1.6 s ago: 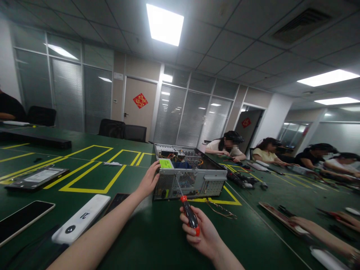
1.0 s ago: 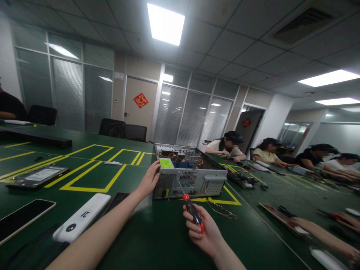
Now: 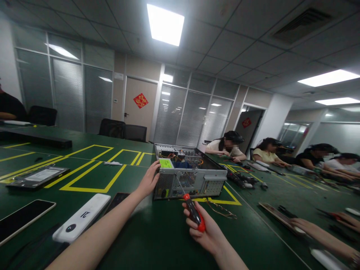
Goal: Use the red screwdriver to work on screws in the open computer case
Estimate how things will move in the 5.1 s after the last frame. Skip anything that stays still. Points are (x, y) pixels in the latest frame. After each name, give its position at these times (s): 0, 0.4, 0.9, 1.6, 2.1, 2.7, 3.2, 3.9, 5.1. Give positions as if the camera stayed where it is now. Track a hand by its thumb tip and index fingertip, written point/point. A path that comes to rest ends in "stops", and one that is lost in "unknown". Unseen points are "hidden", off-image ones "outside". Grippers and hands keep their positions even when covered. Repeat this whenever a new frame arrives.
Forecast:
right hand: (194, 201)/(185, 204) (194, 202)/(190, 208) (192, 204)/(190, 211) (193, 201)/(190, 205) (190, 201)/(186, 205) (191, 201)/(186, 205) (192, 201)/(189, 205) stops

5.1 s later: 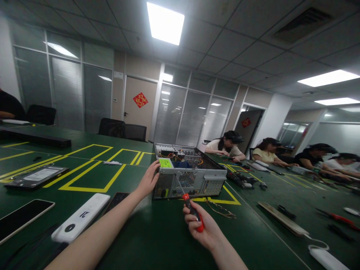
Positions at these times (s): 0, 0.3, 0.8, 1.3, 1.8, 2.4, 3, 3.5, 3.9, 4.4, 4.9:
red and black screwdriver: (191, 207) (189, 208) (172, 226) (172, 224) (171, 224) (167, 226) (167, 226) stops
right hand: (191, 200)/(189, 205) (190, 201)/(184, 204) (172, 218)/(166, 225) (172, 217)/(165, 224) (171, 217)/(165, 223) (169, 217)/(160, 224) (170, 218)/(163, 225) (168, 222)/(167, 227) (170, 218)/(162, 223) (170, 219)/(165, 226) (168, 221)/(167, 228)

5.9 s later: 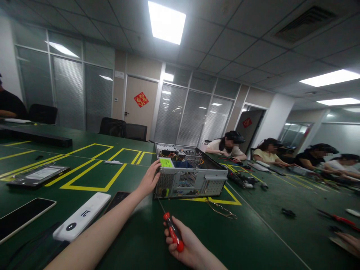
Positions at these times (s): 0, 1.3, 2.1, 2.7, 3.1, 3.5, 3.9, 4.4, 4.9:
red and black screwdriver: (170, 224) (170, 225) (171, 223) (171, 224) (171, 224) (169, 225) (166, 227) (169, 225) (176, 213)
right hand: (172, 217)/(166, 226) (169, 221)/(166, 228) (173, 216)/(166, 223) (173, 216)/(166, 224) (174, 217)/(166, 224) (168, 223)/(168, 225) (168, 220)/(161, 226) (169, 217)/(164, 226) (177, 206)/(170, 213)

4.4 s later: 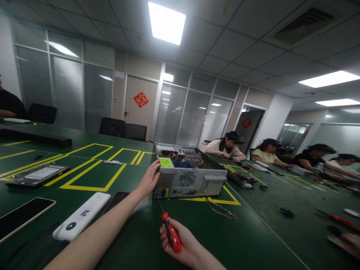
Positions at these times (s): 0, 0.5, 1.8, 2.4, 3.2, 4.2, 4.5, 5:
red and black screwdriver: (168, 224) (176, 213) (170, 204) (168, 204) (175, 203) (169, 205) (169, 202) (169, 207)
right hand: (169, 217)/(164, 225) (176, 206)/(169, 213) (177, 218)/(167, 199) (179, 216)/(168, 201) (183, 204)/(171, 206) (181, 215)/(165, 207) stops

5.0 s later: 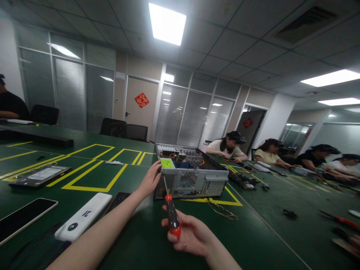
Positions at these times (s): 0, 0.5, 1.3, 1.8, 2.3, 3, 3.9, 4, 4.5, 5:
red and black screwdriver: (170, 208) (176, 204) (188, 222) (187, 222) (187, 222) (184, 224) (182, 223) (180, 225) (183, 222) (180, 226)
right hand: (181, 217)/(166, 208) (181, 209)/(173, 214) (188, 219)/(188, 232) (187, 218)/(188, 230) (188, 217)/(189, 229) (183, 215)/(182, 230) (186, 221)/(179, 231) (187, 223)/(178, 232) (186, 228)/(184, 232) (183, 238)/(178, 229)

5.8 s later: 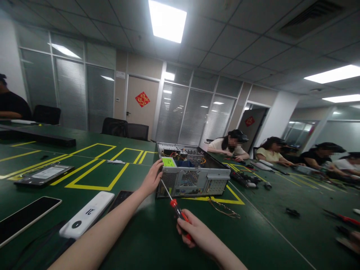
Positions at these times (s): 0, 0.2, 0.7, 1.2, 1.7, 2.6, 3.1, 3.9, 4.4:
red and black screwdriver: (177, 211) (180, 206) (180, 207) (182, 203) (179, 202) (176, 205) (177, 206) (180, 205) (180, 204)
right hand: (177, 217)/(178, 220) (179, 211)/(179, 214) (180, 211)/(179, 214) (184, 203)/(184, 207) (184, 198)/(176, 205) (180, 200)/(172, 208) (180, 201)/(172, 208) (183, 202)/(182, 208) (182, 201)/(181, 207)

